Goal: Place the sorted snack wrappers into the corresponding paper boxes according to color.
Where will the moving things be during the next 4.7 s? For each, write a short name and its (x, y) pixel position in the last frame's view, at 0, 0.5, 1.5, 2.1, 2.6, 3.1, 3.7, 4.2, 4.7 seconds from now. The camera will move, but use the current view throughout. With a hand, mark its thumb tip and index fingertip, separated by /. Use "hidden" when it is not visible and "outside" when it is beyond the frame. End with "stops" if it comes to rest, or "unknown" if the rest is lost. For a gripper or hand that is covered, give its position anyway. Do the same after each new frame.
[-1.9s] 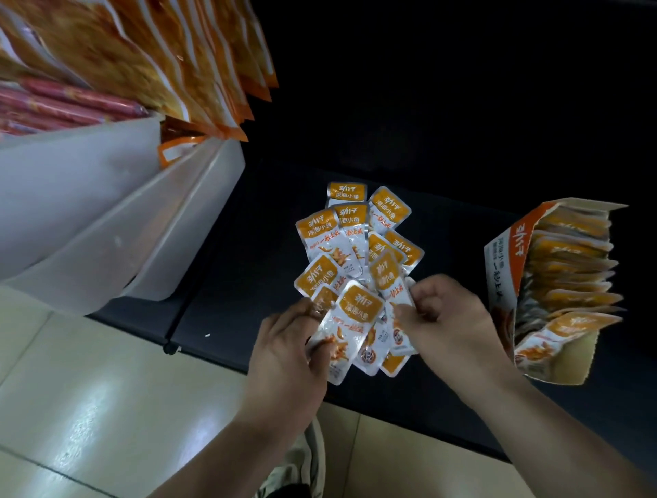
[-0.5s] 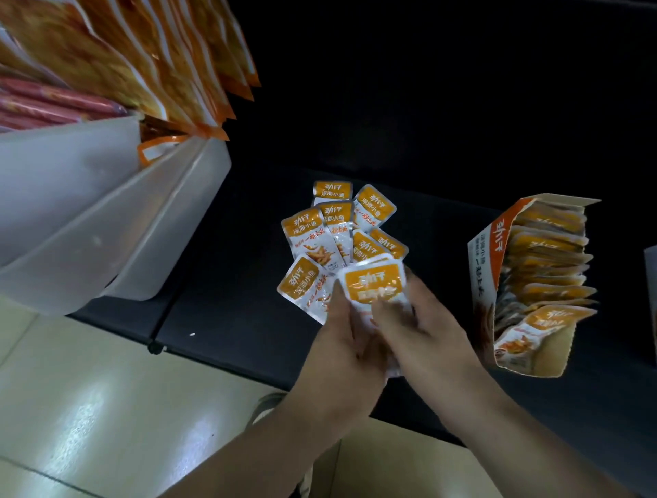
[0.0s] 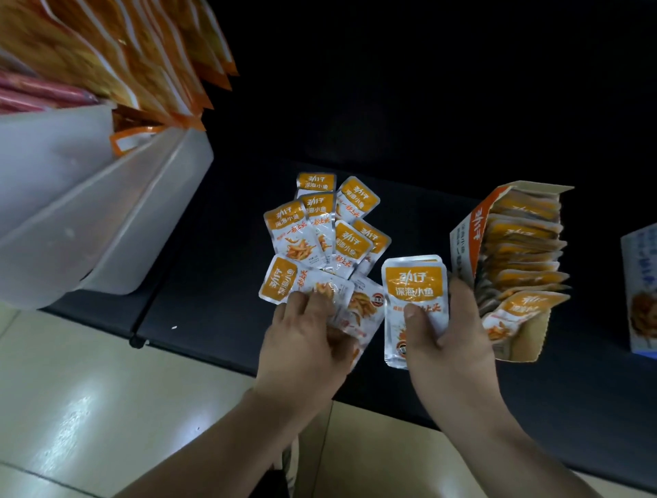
stack of orange and white snack packets: (415, 310) (398, 315) (410, 320) (502, 295) outside (656, 345) (576, 324) (526, 305) (511, 312)
orange and white snack packet: (356, 318) (356, 318) (362, 338) (417, 263) outside outside hidden hidden hidden
left hand: (354, 340)/(332, 307) (307, 306)/(276, 281) (353, 314)/(345, 286) (361, 271)/(358, 245) (543, 302)/(596, 296) (549, 317)/(545, 298) (628, 335)/(639, 264) (581, 320)/(610, 266) (541, 339)/(574, 273)
right hand: (411, 307)/(426, 277) (397, 314)/(415, 266) (413, 316)/(437, 262) (522, 292)/(553, 228) outside outside (608, 344)/(646, 276) (548, 347)/(559, 341) (535, 357)/(535, 342)

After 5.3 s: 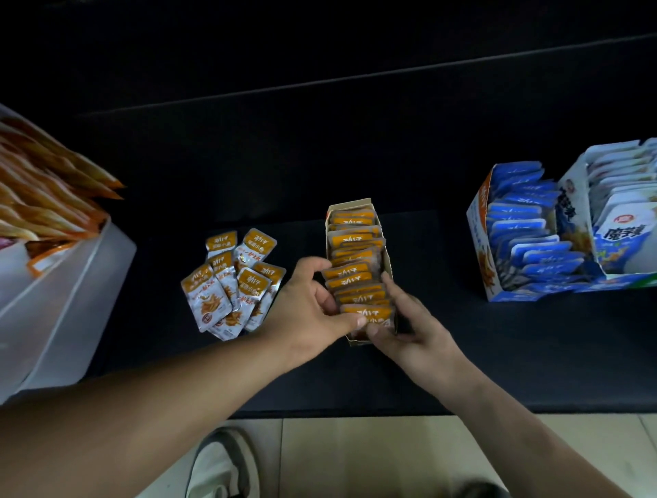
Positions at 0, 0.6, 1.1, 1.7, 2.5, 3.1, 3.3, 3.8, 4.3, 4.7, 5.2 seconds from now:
stack of orange and white snack packets: (364, 302) (367, 301) (368, 301) (379, 307) stops
bunch of orange and white snack packets: (233, 283) (233, 283) (233, 283) (233, 283) (248, 317) (250, 320) (254, 320) (258, 313) (252, 332) (235, 294) (252, 306)
left hand: (367, 319)/(333, 261) (357, 316)/(342, 264) (362, 315)/(335, 266) (227, 324)/(239, 302) (259, 345)/(232, 279) (238, 330)/(225, 285) (242, 313)/(198, 290) (258, 322)/(246, 295) (258, 345)/(249, 302) (245, 321)/(231, 285) (256, 332)/(231, 278)
right hand: (369, 330)/(382, 276) (372, 324)/(394, 272) (374, 325)/(398, 268) (260, 325)/(254, 300) (257, 345)/(272, 290) (262, 330)/(269, 290) (264, 329)/(269, 292) (260, 329)/(263, 290) (247, 326)/(249, 291) (238, 321)/(232, 263) (266, 336)/(254, 271)

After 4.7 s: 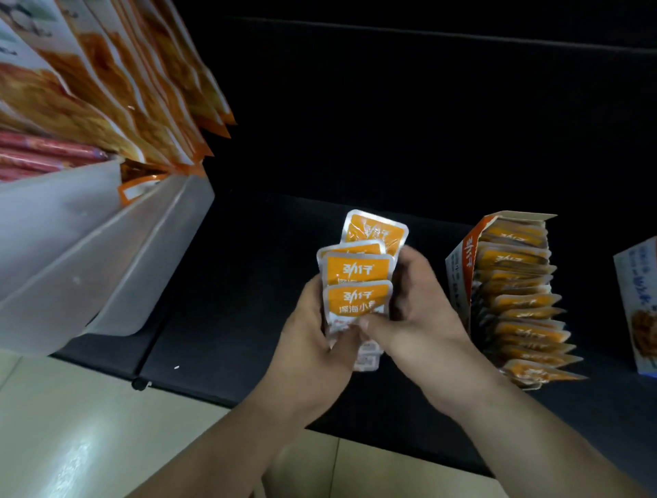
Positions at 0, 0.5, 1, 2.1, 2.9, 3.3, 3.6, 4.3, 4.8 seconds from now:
bunch of orange and white snack packets: (359, 289) (367, 306) (364, 288) (368, 301) (420, 291) (622, 318) (655, 352) (653, 376) (654, 354)
left hand: (363, 324)/(357, 276) (360, 336)/(346, 265) (350, 326)/(350, 258) (350, 334)/(343, 269) (390, 322)/(414, 286) (548, 341)/(585, 297) (594, 381)/(634, 340) (590, 375)/(631, 365) (640, 388)/(648, 322)
right hand: (358, 322)/(371, 250) (377, 346)/(395, 267) (374, 331)/(405, 246) (381, 346)/(386, 281) (411, 324)/(419, 290) outside outside outside outside

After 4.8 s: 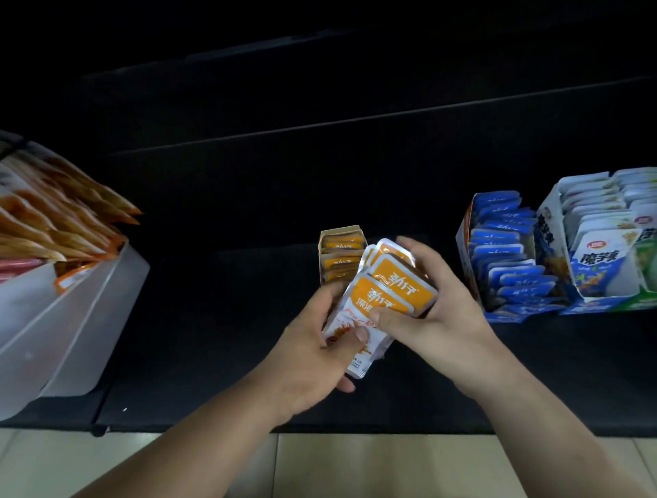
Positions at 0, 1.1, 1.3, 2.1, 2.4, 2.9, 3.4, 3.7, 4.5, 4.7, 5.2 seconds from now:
bunch of orange and white snack packets: (378, 305) (381, 301) (381, 302) (412, 263) (381, 265) (349, 283) (352, 289) (345, 292) (348, 301) (347, 300) (349, 306)
orange and white cardboard snack box: (342, 267) (342, 267) (342, 267) (342, 267) (348, 292) stops
left hand: (370, 329)/(367, 286) (367, 320)/(370, 254) (365, 316)/(376, 282) (362, 340)/(355, 287) (362, 351)/(358, 311) (357, 351)/(336, 299) (358, 353)/(335, 286) (356, 339)/(320, 258) (342, 328)/(343, 297) (344, 325)/(344, 294) (342, 315)/(345, 303)
right hand: (374, 317)/(394, 242) (375, 322)/(394, 245) (370, 318)/(387, 253) (405, 284)/(428, 206) (374, 295)/(393, 204) (360, 309)/(332, 253) (351, 320)/(370, 242) (343, 321)/(357, 255) (366, 283)/(371, 263) (362, 273)/(362, 261) (379, 282)/(388, 289)

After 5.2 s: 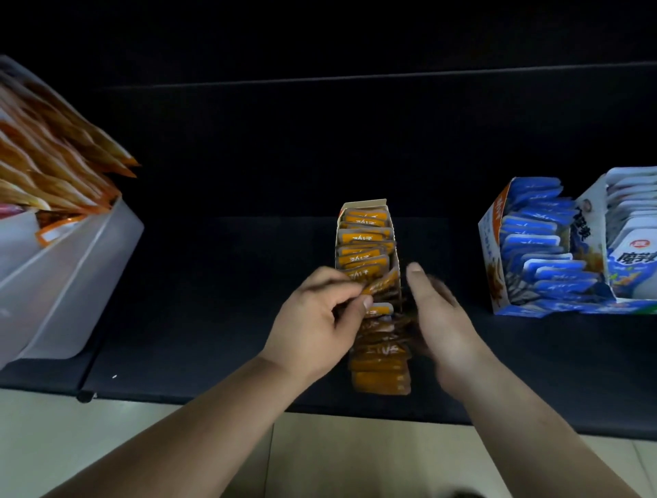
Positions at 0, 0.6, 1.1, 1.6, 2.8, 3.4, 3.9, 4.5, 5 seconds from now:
bunch of orange and white snack packets: (374, 287) (374, 279) (376, 274) (365, 277) (368, 276) (368, 276) (370, 274) (366, 278) (365, 279)
left hand: (367, 297)/(368, 284) (356, 270)/(360, 272) (355, 273)/(375, 265) (346, 287)/(343, 275) (341, 290)/(335, 251) (343, 302)/(353, 266) (352, 282)/(353, 254) (337, 291)/(337, 287) (341, 300)/(337, 289)
right hand: (408, 264)/(411, 272) (382, 364)/(397, 287) (372, 329)/(410, 253) (375, 339)/(405, 256) (375, 339)/(401, 259) (376, 342)/(391, 259) (372, 343)/(396, 251) (376, 346)/(399, 276) (375, 347)/(404, 265)

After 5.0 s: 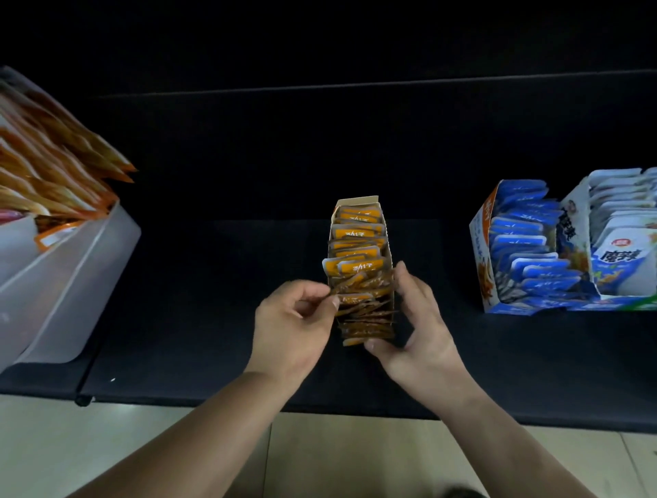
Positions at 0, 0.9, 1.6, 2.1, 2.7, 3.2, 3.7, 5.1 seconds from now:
bunch of orange and white snack packets: (359, 279) (362, 278) (363, 275) (388, 268) (454, 254) (456, 257) (459, 257) (462, 250)
orange and white cardboard snack box: (361, 270) (362, 272) (362, 271) (385, 265) (453, 251) stops
left hand: (335, 300)/(332, 289) (325, 290)/(329, 271) (338, 339)/(320, 298) (385, 337)/(373, 270) (451, 318)/(430, 268) (416, 316)/(408, 266) (426, 250)/(430, 237) (452, 266)/(461, 266)
right hand: (369, 345)/(397, 265) (373, 350)/(389, 273) (366, 351)/(409, 269) (403, 336)/(424, 276) (460, 320)/(458, 314) (479, 331)/(495, 313) (514, 274)/(517, 263) (477, 264)/(483, 260)

